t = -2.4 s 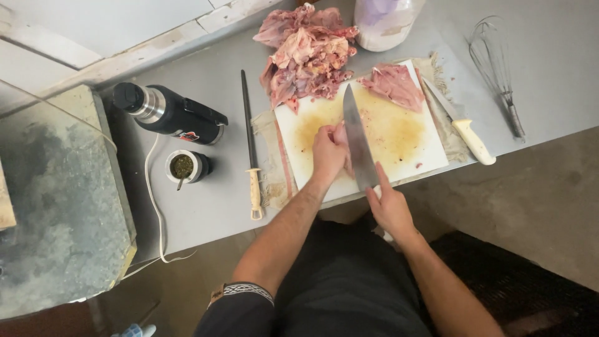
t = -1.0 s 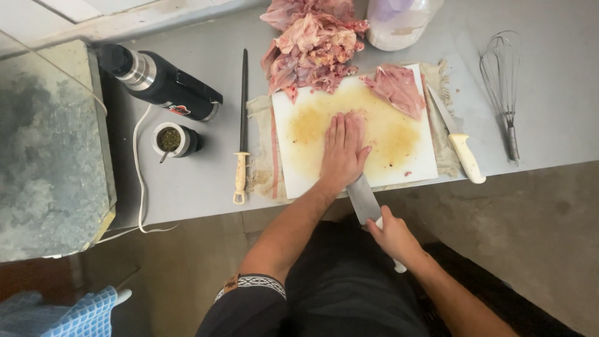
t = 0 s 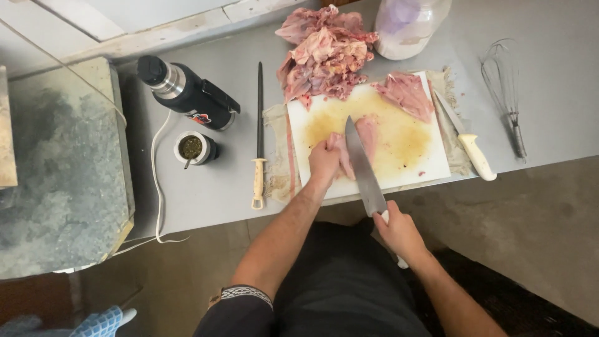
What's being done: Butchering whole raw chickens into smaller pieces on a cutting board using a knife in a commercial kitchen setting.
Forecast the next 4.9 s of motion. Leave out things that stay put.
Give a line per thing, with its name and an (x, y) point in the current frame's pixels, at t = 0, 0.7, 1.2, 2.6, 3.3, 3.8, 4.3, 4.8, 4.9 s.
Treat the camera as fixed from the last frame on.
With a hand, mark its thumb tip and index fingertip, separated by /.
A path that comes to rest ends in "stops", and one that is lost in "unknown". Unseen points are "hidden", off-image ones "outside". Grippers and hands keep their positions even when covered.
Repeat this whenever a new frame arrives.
large white-handled chef's knife: (371, 190) (385, 241) (400, 231) (423, 222) (339, 220) (333, 244) (361, 256) (412, 205) (407, 183)
smooth raw chicken breast: (367, 139) (367, 139) (367, 139) (376, 163) stops
thin chicken slice: (342, 155) (324, 144) (322, 124) stops
left hand: (341, 151)/(337, 145) (328, 143)/(331, 137) (316, 140)/(309, 130) (401, 149)/(408, 139) (341, 171)/(337, 173) (334, 175)/(336, 177) (326, 73)/(339, 71) (360, 84)/(359, 82) (372, 132)/(378, 122)
right hand: (374, 216)/(386, 214) (392, 274)/(407, 274) (404, 273)/(415, 272) (410, 250)/(410, 255) (328, 253)/(350, 229) (322, 275)/(343, 249) (352, 287)/(377, 262) (397, 229)/(396, 228) (396, 203)/(394, 207)

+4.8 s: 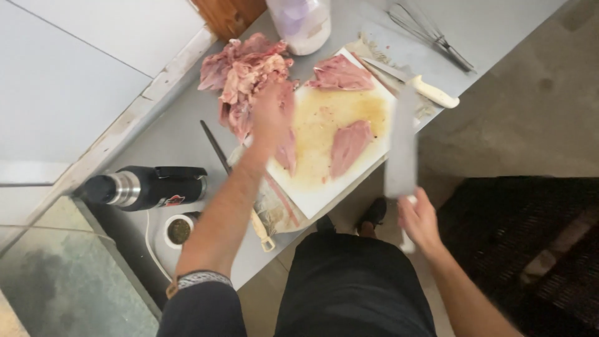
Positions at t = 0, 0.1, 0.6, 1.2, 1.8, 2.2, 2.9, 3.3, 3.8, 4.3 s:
large white-handled chef's knife: (402, 168) (386, 151) (378, 124) (368, 147) (360, 189) (385, 243) (361, 207) (388, 195) (381, 129) (374, 154)
smooth raw chicken breast: (350, 147) (350, 147) (354, 145) (355, 141) (357, 139) (355, 138) (347, 142) (347, 142) (355, 143) (359, 136)
thin chicken slice: hidden hidden hidden hidden hidden hidden (316, 154) (286, 142) (282, 146) (282, 146)
left hand: (291, 92)/(289, 91) (328, 126)/(328, 115) (378, 162)/(363, 126) (380, 160)/(363, 125) (379, 162)/(362, 125) (364, 140)/(358, 128) (302, 141)/(308, 144) (285, 132)/(276, 129) (378, 154)/(363, 123) (385, 153)/(366, 118)
right hand: (402, 197)/(401, 196) (388, 174)/(389, 179) (377, 144)/(384, 145) (367, 171)/(373, 179) (361, 207)/(374, 203) (399, 262)/(403, 257) (371, 231)/(382, 232) (391, 223)/(400, 227) (376, 152)/(382, 160) (371, 179)/(380, 186)

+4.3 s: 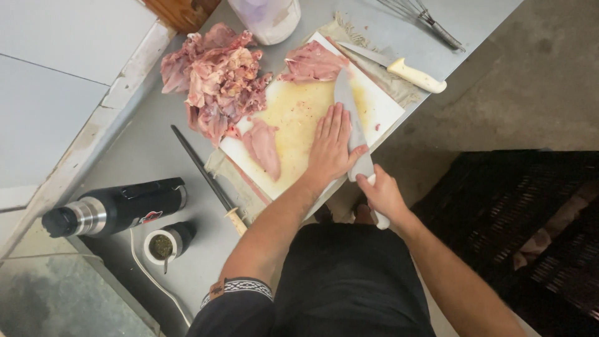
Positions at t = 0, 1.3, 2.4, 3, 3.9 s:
large white-handled chef's knife: (358, 150) (350, 192) (404, 214) (410, 209) (353, 185)
smooth raw chicken breast: (340, 134) (336, 138) (336, 138) (335, 139) (323, 147)
thin chicken slice: hidden (309, 147) (259, 147) stops
left hand: (369, 150)/(347, 112) (298, 135)/(296, 127) (302, 165)/(303, 158) (340, 140)/(334, 138) (306, 163)/(308, 158)
right hand: (357, 177)/(366, 183) (357, 216)/(368, 216) (406, 251)/(417, 259) (414, 245)/(423, 252) (358, 215)/(372, 214)

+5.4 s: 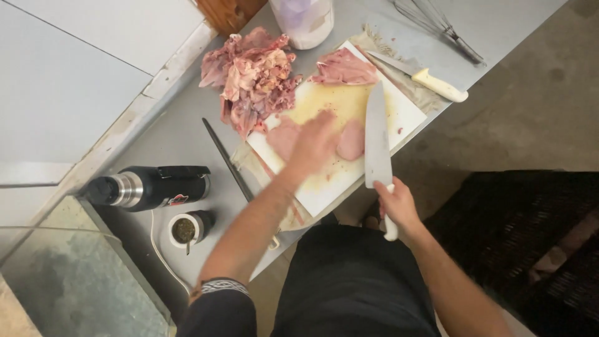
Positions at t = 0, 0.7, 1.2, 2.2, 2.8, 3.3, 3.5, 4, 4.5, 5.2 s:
large white-handled chef's knife: (378, 161) (363, 174) (356, 190) (384, 246) (368, 212) (415, 232) (428, 207) (429, 164) (453, 151) (491, 154)
smooth raw chicken breast: (351, 140) (343, 141) (340, 144) (351, 144) (351, 143) (350, 144) (350, 140) (293, 138) (292, 137) (292, 132)
ragged triangular chicken breast: (344, 69) (344, 69) (344, 69) (344, 69) (344, 69) (344, 69) (344, 69) (344, 69) (344, 69) (359, 73)
left hand: (340, 134)/(333, 113) (363, 166)/(344, 128) (364, 168)/(345, 129) (345, 152)/(344, 130) (332, 143)/(331, 142) (332, 153)/(346, 134) (347, 151)/(352, 145) (297, 156)/(295, 145) (318, 124)/(305, 114) (366, 63)/(346, 74)
right hand: (377, 182)/(380, 190) (359, 193)/(363, 204) (353, 210)/(357, 219) (390, 265)/(393, 265) (373, 232)/(375, 235) (420, 253)/(422, 258) (433, 235)/(436, 242) (442, 194)/(452, 205) (464, 182)/(473, 190) (492, 185)/(501, 198)

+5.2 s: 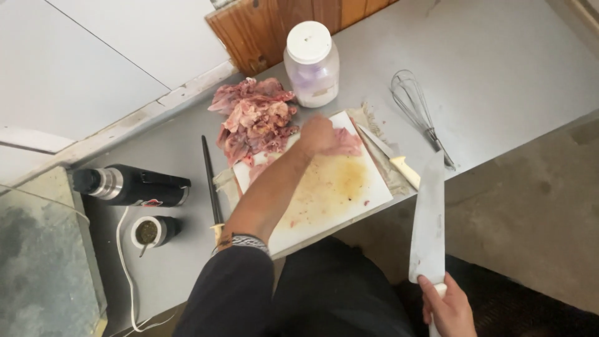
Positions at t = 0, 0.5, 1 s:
large white-handled chef's knife: (429, 249) (391, 221) (383, 245)
ragged triangular chicken breast: (341, 142) (316, 178) (316, 175)
left hand: (346, 137)/(329, 140) (315, 192)/(315, 190) (334, 190)/(342, 185)
right hand: (421, 278)/(427, 292) (394, 255)/(397, 258) (386, 274)/(396, 284)

